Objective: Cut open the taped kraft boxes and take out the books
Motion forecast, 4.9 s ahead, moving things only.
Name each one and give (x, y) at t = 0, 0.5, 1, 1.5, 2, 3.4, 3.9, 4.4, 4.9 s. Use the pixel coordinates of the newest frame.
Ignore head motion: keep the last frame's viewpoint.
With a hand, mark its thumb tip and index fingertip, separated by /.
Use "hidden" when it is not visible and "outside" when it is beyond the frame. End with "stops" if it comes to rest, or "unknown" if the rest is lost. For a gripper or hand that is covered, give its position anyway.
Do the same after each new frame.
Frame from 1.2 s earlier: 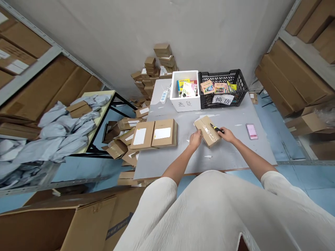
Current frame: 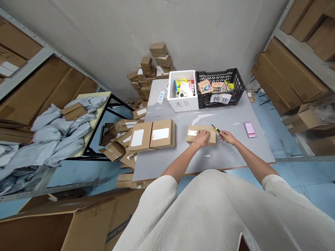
small kraft cardboard box: (201, 135) (201, 135) (201, 134) (201, 134) (201, 134) (203, 135) (207, 139) (205, 132) (206, 134)
black and yellow utility knife: (218, 131) (223, 134) (224, 137) (226, 136) (223, 136) (221, 134) (222, 132) (222, 135) (223, 137)
left hand: (208, 143)/(210, 135) (208, 144)/(210, 136) (207, 144)/(210, 136) (208, 134)/(210, 126) (209, 133)/(210, 127) (199, 145)/(195, 132) (201, 137)/(196, 132) (199, 141)/(193, 130) (198, 144)/(194, 134)
right hand: (218, 131)/(219, 135) (224, 134)/(225, 136) (224, 138)/(227, 140) (227, 138)/(225, 138) (224, 139)/(221, 135) (220, 137)/(220, 134) (220, 131)/(221, 130) (221, 135)/(221, 134) (221, 136)/(222, 136)

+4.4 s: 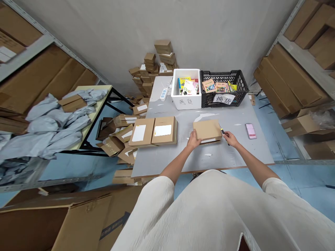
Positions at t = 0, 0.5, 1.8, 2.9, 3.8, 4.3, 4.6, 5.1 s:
black and yellow utility knife: (225, 135) (225, 136) (235, 138) (235, 143) stops
left hand: (201, 139)/(195, 129) (200, 142)/(196, 133) (199, 133)/(199, 128) (198, 127)/(200, 131) (198, 139)/(198, 132) (198, 139)/(198, 131) (198, 139)/(199, 128) (198, 139)/(203, 129)
right hand: (223, 134)/(223, 134) (223, 136)/(224, 136) (233, 141)/(235, 140) unknown

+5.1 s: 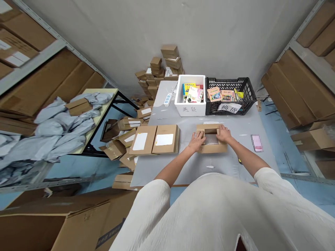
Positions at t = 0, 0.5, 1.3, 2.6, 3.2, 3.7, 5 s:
small kraft cardboard box: (211, 138) (212, 137) (212, 139) (212, 147) (212, 147) (212, 147) (212, 143)
translucent bubble wrap bag: (211, 139) (211, 139) (211, 139) (209, 147) (209, 150) (211, 150) (211, 135)
left hand: (201, 150)/(206, 139) (200, 148)/(198, 133) (202, 149)/(202, 128) (204, 158)/(202, 136) (204, 159)/(201, 137) (204, 158)/(201, 137) (203, 153)/(200, 135)
right hand: (216, 135)/(218, 127) (226, 131)/(225, 123) (224, 136)/(224, 138) (211, 149)/(207, 148) (210, 150)/(208, 152) (209, 153)/(208, 152) (217, 133)/(215, 131)

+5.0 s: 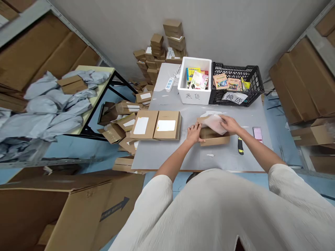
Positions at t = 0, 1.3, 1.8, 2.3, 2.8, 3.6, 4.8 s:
small kraft cardboard box: (214, 132) (211, 121) (208, 116) (206, 111) stops
small peach picture book: (215, 124) (220, 149) (220, 149) (220, 149) (220, 149) (216, 150) (215, 149)
translucent bubble wrap bag: (215, 124) (220, 149) (220, 149) (220, 149) (220, 149) (217, 148) (215, 132)
right hand: (220, 123)/(218, 121) (228, 128)/(228, 122) (221, 127)/(219, 122) (216, 121)/(218, 112) (225, 140)/(225, 136) (220, 151)/(220, 151) (216, 134)/(217, 134)

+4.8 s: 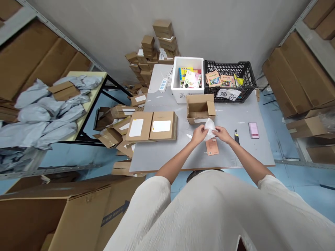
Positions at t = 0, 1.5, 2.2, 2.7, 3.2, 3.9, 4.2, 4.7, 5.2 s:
small peach picture book: (212, 146) (212, 146) (213, 147) (212, 147) (203, 145) (204, 144) (208, 138) (205, 135) (207, 136)
translucent bubble wrap bag: (210, 129) (202, 108) (198, 107) stops
left hand: (207, 130)/(207, 128) (200, 118)/(200, 112) (207, 146)/(211, 141) (210, 155)/(211, 148) unknown
right hand: (211, 131)/(212, 132) (209, 115)/(205, 113) (219, 140)/(216, 138) (216, 145)/(216, 142) (210, 143)/(209, 141) (208, 146)/(209, 144) (209, 140)/(212, 140) (210, 139)/(210, 135) (211, 138)/(212, 137)

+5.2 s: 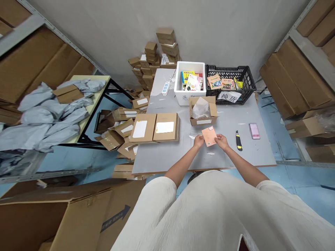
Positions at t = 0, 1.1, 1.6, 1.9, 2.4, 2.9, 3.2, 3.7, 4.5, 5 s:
small kraft cardboard box: (203, 111) (203, 111) (203, 111) (203, 111) (203, 111) (201, 108) (202, 111) (202, 112) (204, 112) (173, 113)
small peach picture book: (209, 136) (226, 127) (234, 102) (230, 94) (226, 83) stops
translucent bubble wrap bag: (201, 109) (201, 109) (201, 109) (201, 109) (201, 109) (201, 109) (199, 109) (201, 109) (204, 109) (173, 111)
left hand: (207, 136)/(205, 137) (221, 136)/(223, 133) (230, 111)/(229, 108) (229, 100)/(226, 99) (224, 100)/(221, 98) (215, 106)/(213, 101) (190, 116)/(190, 110) (193, 120)/(192, 117) (190, 121)/(188, 115) (158, 128)/(153, 121)
right hand: (214, 139)/(215, 137) (231, 132)/(232, 132) (236, 109)/(236, 109) (231, 100)/(232, 100) (228, 100)/(229, 99) (221, 110)/(222, 109) (218, 119)/(216, 113) (213, 118)/(215, 117) (217, 120)/(217, 117) (191, 120)/(190, 116)

